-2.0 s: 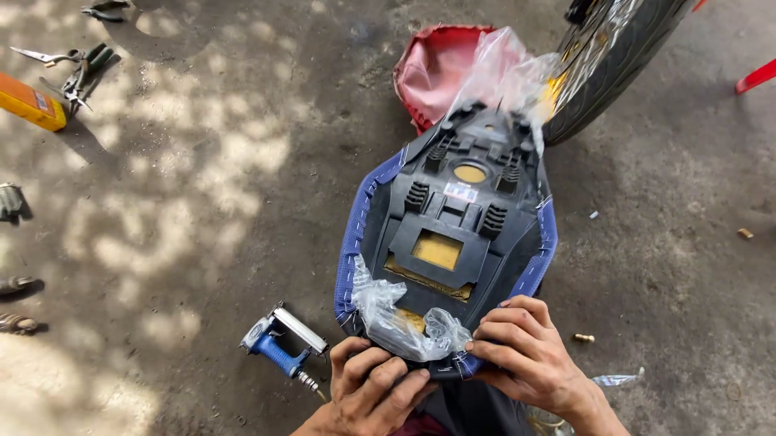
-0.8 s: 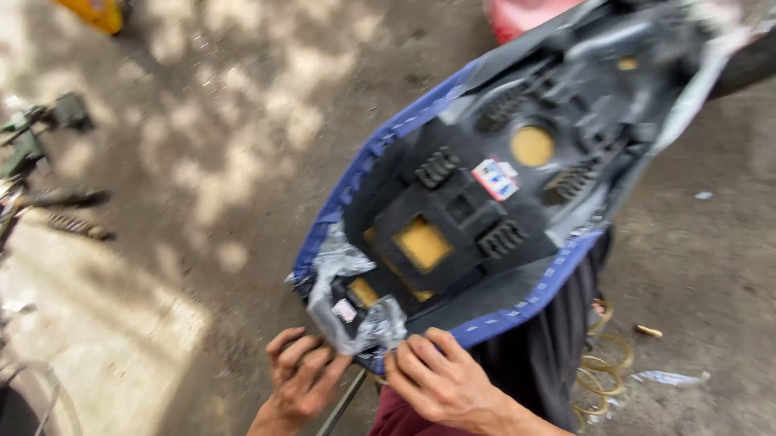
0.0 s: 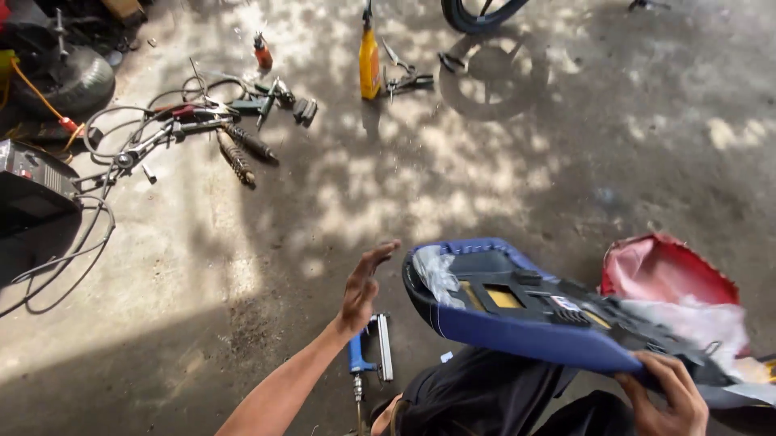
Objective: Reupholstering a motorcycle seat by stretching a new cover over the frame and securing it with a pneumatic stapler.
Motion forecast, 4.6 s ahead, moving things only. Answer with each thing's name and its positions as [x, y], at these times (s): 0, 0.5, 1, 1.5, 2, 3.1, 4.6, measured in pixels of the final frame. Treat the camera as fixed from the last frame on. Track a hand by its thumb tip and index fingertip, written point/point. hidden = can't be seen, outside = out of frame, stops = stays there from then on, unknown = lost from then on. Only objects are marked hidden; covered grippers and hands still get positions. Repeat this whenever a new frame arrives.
motorcycle seat with blue and black cover: [576, 325] [690, 290] outside outside outside [579, 342] outside
left hand: [375, 281]/[392, 248] [449, 240]/[449, 173] [427, 306]/[433, 268] [667, 419]/[671, 325] [622, 288]/[623, 250] outside outside
right hand: [616, 370]/[632, 356] outside [699, 365]/[712, 337] [744, 363]/[739, 354] outside/[757, 340] unknown

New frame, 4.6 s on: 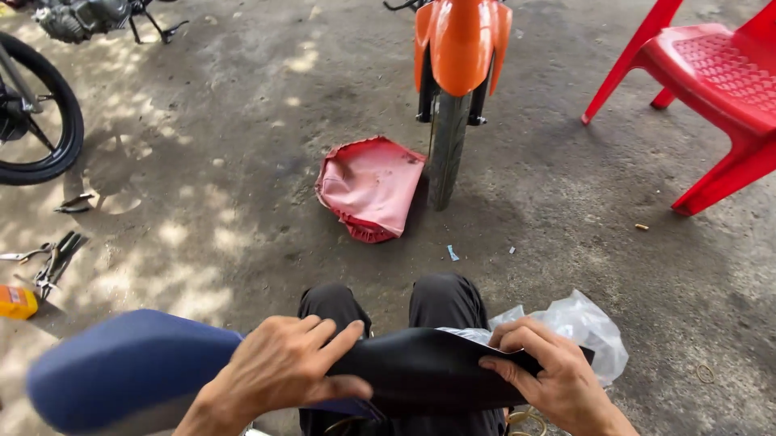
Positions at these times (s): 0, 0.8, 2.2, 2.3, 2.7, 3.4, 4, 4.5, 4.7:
motorcycle seat with blue and black cover: [321, 373] [312, 390] [318, 391] [317, 384] [337, 361] [367, 326] [372, 330] [398, 343] [396, 349]
left hand: [373, 388]/[355, 329] [435, 391]/[417, 387] [449, 408]/[422, 365] [458, 409]/[441, 370] unknown
right hand: [486, 365]/[505, 357] [515, 393]/[541, 399] [433, 375]/[442, 355] [475, 372]/[468, 345] unknown

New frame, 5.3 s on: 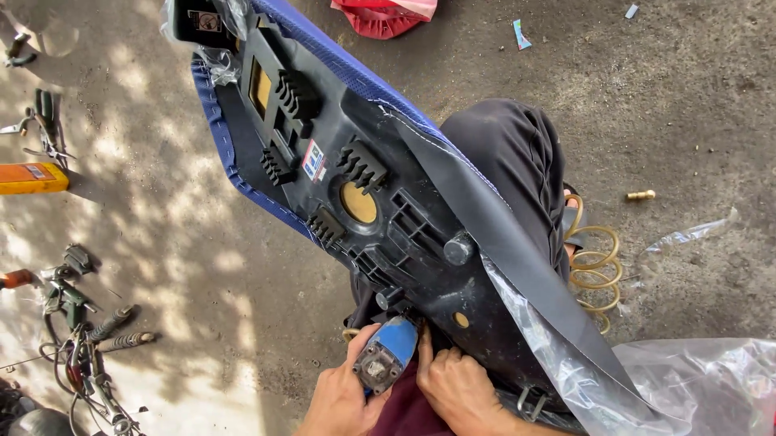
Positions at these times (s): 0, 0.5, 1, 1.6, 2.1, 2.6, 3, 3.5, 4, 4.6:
blue pneumatic stapler: [386, 355] [376, 377] [410, 365] [334, 372] [347, 361] [374, 360] [325, 376] [333, 354] [306, 352] [343, 329]
left hand: [399, 382]/[376, 325] [393, 396]/[363, 343] [416, 396]/[399, 336] [348, 396]/[321, 336] [362, 387]/[340, 333] [388, 387]/[359, 332] [344, 399]/[325, 349] [349, 373]/[332, 326] [326, 372]/[309, 320] [346, 358]/[339, 303]
right hand: [437, 362]/[425, 327] [443, 370]/[432, 336] [451, 369]/[443, 341] [417, 349]/[384, 320] [432, 344]/[404, 312] [430, 343]/[410, 313] [426, 344]/[406, 317] [426, 349]/[395, 320] [432, 345]/[390, 315] [435, 340]/[400, 314]

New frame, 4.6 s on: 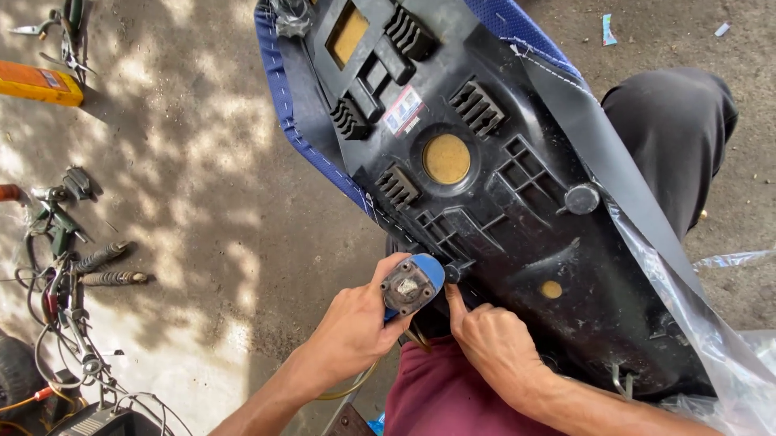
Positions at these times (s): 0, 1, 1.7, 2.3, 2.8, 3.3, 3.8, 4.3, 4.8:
motorcycle seat with blue and black cover: [475, 188] [484, 179] [468, 186] [468, 189] [463, 189] [462, 191] [468, 189] [463, 186] [459, 187]
blue pneumatic stapler: [412, 285] [372, 300] [418, 261] [376, 278] [390, 269] [363, 277] [305, 274] [280, 269] [280, 269]
left hand: [409, 316]/[408, 257] [384, 323]/[377, 261] [410, 293]/[403, 240] [391, 302]/[373, 248] [399, 294]/[385, 239] [379, 286]/[377, 284] [289, 256]/[303, 256] [378, 248]/[381, 252] [387, 234]/[382, 249]
right hand: [483, 318]/[448, 286] [489, 319]/[440, 270] [477, 310]/[441, 274] [478, 313]/[439, 273] [472, 312]/[438, 274] [474, 314]/[439, 274] [462, 313]/[433, 280] [457, 312]/[429, 274] [450, 312]/[429, 276]

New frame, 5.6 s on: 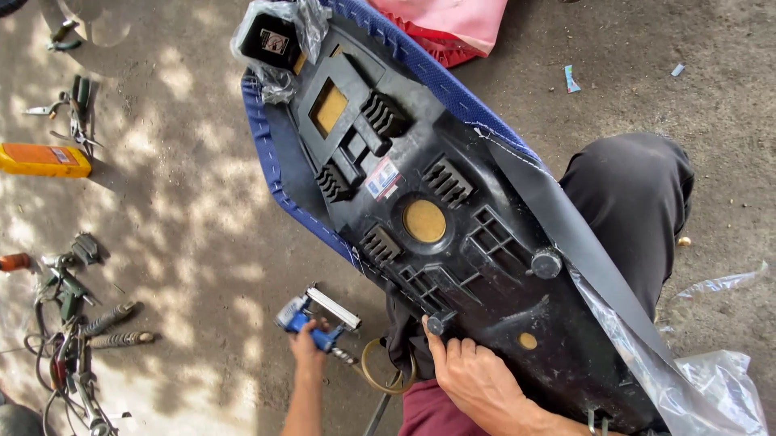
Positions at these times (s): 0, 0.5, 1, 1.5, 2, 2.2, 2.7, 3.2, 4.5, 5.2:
motorcycle seat with blue and black cover: [451, 239] [450, 245] [434, 247] [436, 246] [450, 238] [459, 233] [450, 246] [461, 254] [473, 325] [469, 327]
blue pneumatic stapler: [315, 320] [336, 335] [366, 315] [390, 302] [304, 326] [314, 326] [334, 330] stops
left hand: [316, 321]/[302, 320] [350, 369]/[328, 306] [379, 345]/[360, 285] [392, 332]/[381, 279] [295, 304]/[300, 305] [297, 313]/[312, 310] [417, 354]/[398, 338] [454, 363]/[420, 336] [411, 270]/[339, 264] outside
right hand: [450, 354]/[428, 321] [444, 355]/[447, 344] [441, 359]/[445, 345] [444, 354]/[446, 347] [455, 361]/[436, 323] [462, 361]/[439, 326] [460, 372]/[461, 358] outside [739, 370]/outside outside

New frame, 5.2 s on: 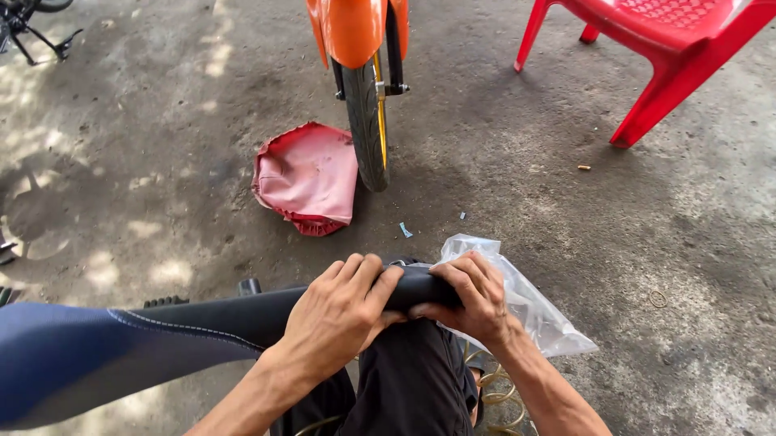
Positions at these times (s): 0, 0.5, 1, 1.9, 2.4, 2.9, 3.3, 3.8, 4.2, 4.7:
motorcycle seat with blue and black cover: [224, 333] [234, 323] [209, 321] [272, 273] [288, 274] [300, 275] [292, 305] [316, 295] [322, 294] [317, 299]
left hand: [405, 312]/[396, 271] [411, 312]/[396, 258] [390, 313]/[375, 281] [354, 351]/[342, 360] unknown
right hand: [411, 312]/[436, 269] [406, 296]/[413, 267] [398, 303]/[413, 287] [378, 368]/[392, 360] unknown

